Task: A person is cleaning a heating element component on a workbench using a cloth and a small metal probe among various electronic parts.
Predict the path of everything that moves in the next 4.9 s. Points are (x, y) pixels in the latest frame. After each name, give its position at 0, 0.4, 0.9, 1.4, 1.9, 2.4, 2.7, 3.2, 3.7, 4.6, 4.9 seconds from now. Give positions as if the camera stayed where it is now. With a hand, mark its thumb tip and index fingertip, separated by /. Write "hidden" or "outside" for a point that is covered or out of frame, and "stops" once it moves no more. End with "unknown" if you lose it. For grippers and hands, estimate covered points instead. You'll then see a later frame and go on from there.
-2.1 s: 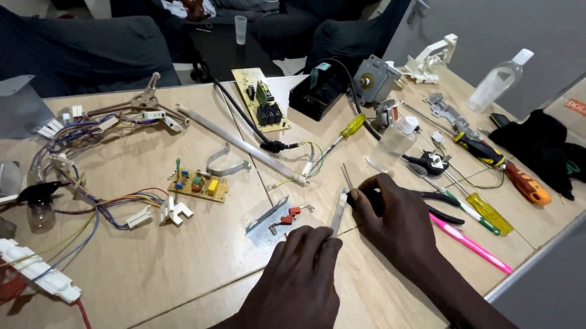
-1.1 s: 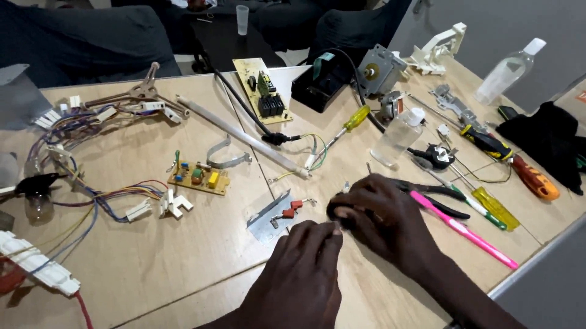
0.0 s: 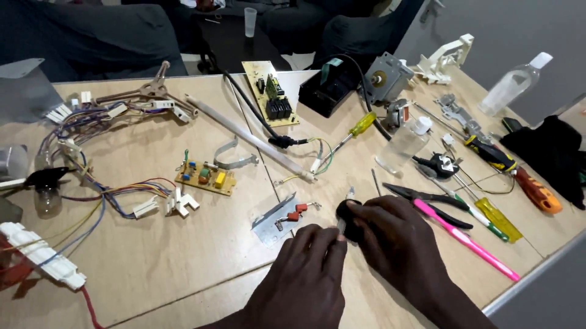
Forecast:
small black cloth: (349, 218) (345, 224) (347, 221) (342, 225) (345, 218) (339, 223) (341, 220) (338, 227) (342, 213) (337, 226) (340, 225)
short translucent heating element tube: (342, 222) (349, 200) (350, 200) (350, 202) (349, 198) (349, 202) (350, 198) (348, 202) (340, 226) (349, 199) (351, 199)
right hand: (354, 224)/(346, 207) (351, 233)/(343, 217) (354, 225)/(345, 213) (349, 232)/(343, 217) (351, 223)/(340, 213) (350, 227)/(339, 215) (349, 223)/(340, 209) (349, 226)/(337, 218) (350, 211)/(336, 209) (350, 218)/(336, 214) (351, 217)/(338, 213)

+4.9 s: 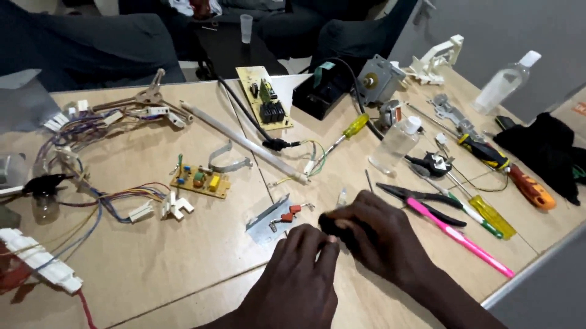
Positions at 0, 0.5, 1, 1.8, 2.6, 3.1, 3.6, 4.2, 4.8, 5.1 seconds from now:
small black cloth: (331, 225) (335, 213) (332, 229) (331, 216) (330, 229) (332, 220) (333, 224) (334, 228) (335, 220) (331, 226)
short translucent heating element tube: (342, 199) (332, 229) (340, 204) (330, 229) (341, 202) (333, 234) (344, 201) (343, 202) (334, 231) (341, 199)
left hand: (324, 283)/(333, 243) (323, 281)/(332, 244) (317, 281)/(324, 260) (323, 284)/(327, 264) (322, 283)/(331, 255) (322, 281)/(332, 257) (325, 281)/(333, 255) (323, 279)/(330, 259) (326, 278)/(334, 247) (326, 284)/(334, 251)

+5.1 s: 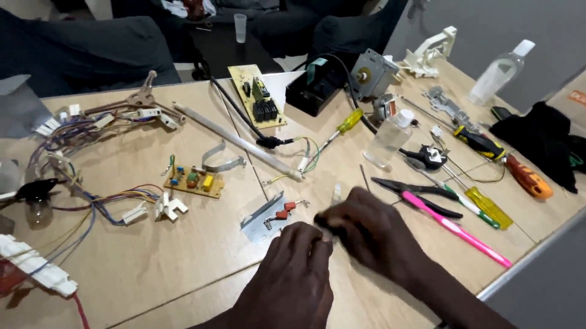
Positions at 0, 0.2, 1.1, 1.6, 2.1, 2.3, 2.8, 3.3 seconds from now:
small black cloth: (326, 222) (328, 218) (328, 213) (325, 222) (325, 222) (328, 212) (331, 204) (331, 217)
short translucent heating element tube: (336, 195) (337, 194) (328, 228) (336, 194) (338, 193) (329, 226) (331, 222) (332, 229)

